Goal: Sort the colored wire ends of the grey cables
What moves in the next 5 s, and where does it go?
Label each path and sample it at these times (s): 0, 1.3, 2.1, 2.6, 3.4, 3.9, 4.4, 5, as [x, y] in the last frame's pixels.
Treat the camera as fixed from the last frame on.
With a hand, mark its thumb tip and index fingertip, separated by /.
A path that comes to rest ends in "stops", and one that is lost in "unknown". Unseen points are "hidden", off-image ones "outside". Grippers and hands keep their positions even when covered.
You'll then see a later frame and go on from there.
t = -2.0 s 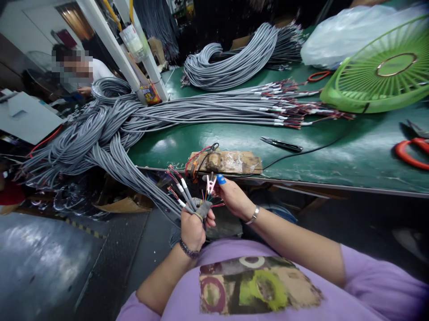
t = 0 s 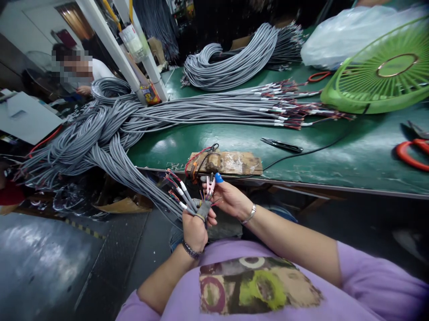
left hand: [208, 200]/[210, 209] [208, 198]/[208, 208] [208, 200]/[208, 209] [207, 205]/[207, 211] [207, 199]/[210, 210] [206, 198]/[208, 207] [207, 206]/[209, 214] [211, 210]/[213, 221]
right hand: [213, 172]/[206, 182] [214, 174]/[204, 185] [214, 174]/[207, 181] [213, 175]/[206, 184] [212, 174]/[209, 180] [213, 173]/[207, 181] [218, 179]/[208, 193] [209, 209]/[212, 209]

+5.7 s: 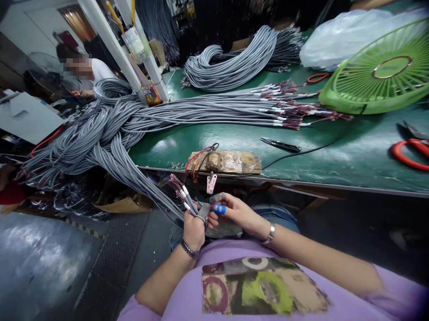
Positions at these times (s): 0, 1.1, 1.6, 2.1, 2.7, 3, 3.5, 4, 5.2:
left hand: [209, 202]/[212, 211] [207, 204]/[211, 216] [202, 203]/[207, 214] [210, 207]/[213, 220] [202, 204]/[207, 214] [202, 203]/[205, 213] [202, 204]/[207, 212] [209, 202]/[215, 210] [209, 200]/[215, 209]
right hand: [215, 207]/[216, 204] [205, 200]/[208, 205] [204, 200]/[211, 203] [203, 200]/[206, 205] [201, 199]/[204, 202] [205, 204]/[208, 204] [208, 204]/[214, 206] [212, 175]/[207, 185] [215, 173]/[209, 183]

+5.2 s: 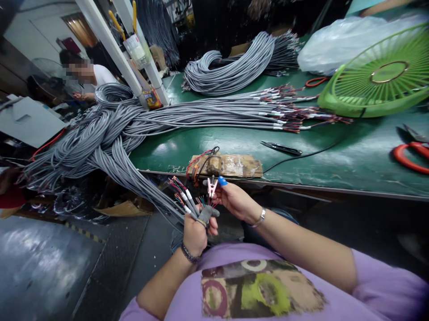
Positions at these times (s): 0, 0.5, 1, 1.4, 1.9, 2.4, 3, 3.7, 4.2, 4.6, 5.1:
bunch of grey cables with colored wire ends: [192, 208] [195, 206] [190, 209] [192, 206] [191, 211] [189, 206] [190, 209] [189, 208] [191, 209] [187, 212] [198, 215]
left hand: [210, 205]/[216, 213] [211, 203]/[217, 212] [208, 204]/[213, 212] [208, 201]/[213, 209] [209, 206]/[213, 214] [207, 200]/[210, 208] [207, 203]/[212, 211] [206, 201]/[210, 209] [207, 203]/[211, 211] [203, 206]/[210, 211] [215, 215]/[220, 224]
right hand: [215, 177]/[210, 187] [213, 175]/[208, 183] [214, 179]/[208, 184] [212, 179]/[208, 184] [218, 176]/[209, 188] [213, 178]/[208, 184] [216, 178]/[207, 184] [213, 178]/[208, 185] [213, 178]/[210, 184] [220, 179]/[216, 187] [211, 208]/[210, 210]

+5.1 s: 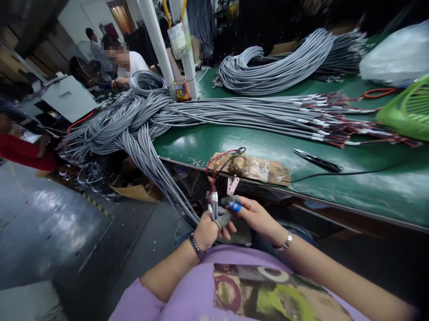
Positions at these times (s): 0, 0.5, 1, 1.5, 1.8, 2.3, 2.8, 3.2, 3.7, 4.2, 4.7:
bunch of grey cables with colored wire ends: [213, 210] [218, 222] [201, 213] [209, 208] [215, 215] [214, 214] [213, 211] [210, 211] [205, 207] [206, 202] [217, 194]
left hand: [233, 212]/[235, 223] [239, 228]/[233, 243] [215, 206]/[220, 203] [226, 208]/[229, 214] [231, 216]/[229, 226] [232, 219]/[230, 227] [229, 213]/[228, 222] [224, 208]/[227, 222] [221, 205]/[220, 212] [223, 208]/[219, 215] [232, 204]/[226, 210]
right hand: [229, 205]/[226, 207] [225, 218]/[222, 221] [226, 221]/[222, 225] [230, 210]/[233, 215] [225, 210]/[228, 214] [221, 208]/[228, 214] [224, 211]/[226, 212] [227, 205]/[232, 212] [227, 210]/[232, 213] [246, 189]/[238, 198] [239, 176]/[233, 189]

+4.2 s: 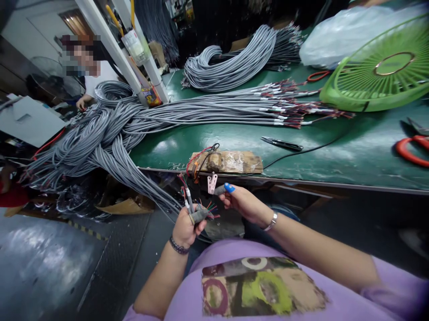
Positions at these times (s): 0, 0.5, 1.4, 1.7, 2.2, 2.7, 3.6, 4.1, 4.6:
bunch of grey cables with colored wire ends: [190, 206] [198, 196] [201, 200] [197, 201] [201, 198] [194, 207] [198, 211] [208, 214] [208, 214]
left hand: [206, 209]/[204, 216] [212, 203]/[210, 210] [216, 207]/[213, 215] [214, 202]/[210, 212] [216, 199]/[212, 208] [209, 203]/[211, 212] [212, 207]/[213, 215] [226, 213]/[224, 222] [224, 213]/[222, 221]
right hand: [224, 185]/[219, 195] [215, 174]/[212, 187] [215, 173]/[209, 187] [216, 176]/[211, 189] [214, 173]/[210, 185] [215, 175]/[210, 185] [217, 181]/[213, 196] [211, 207]/[216, 211] [211, 211]/[216, 211]

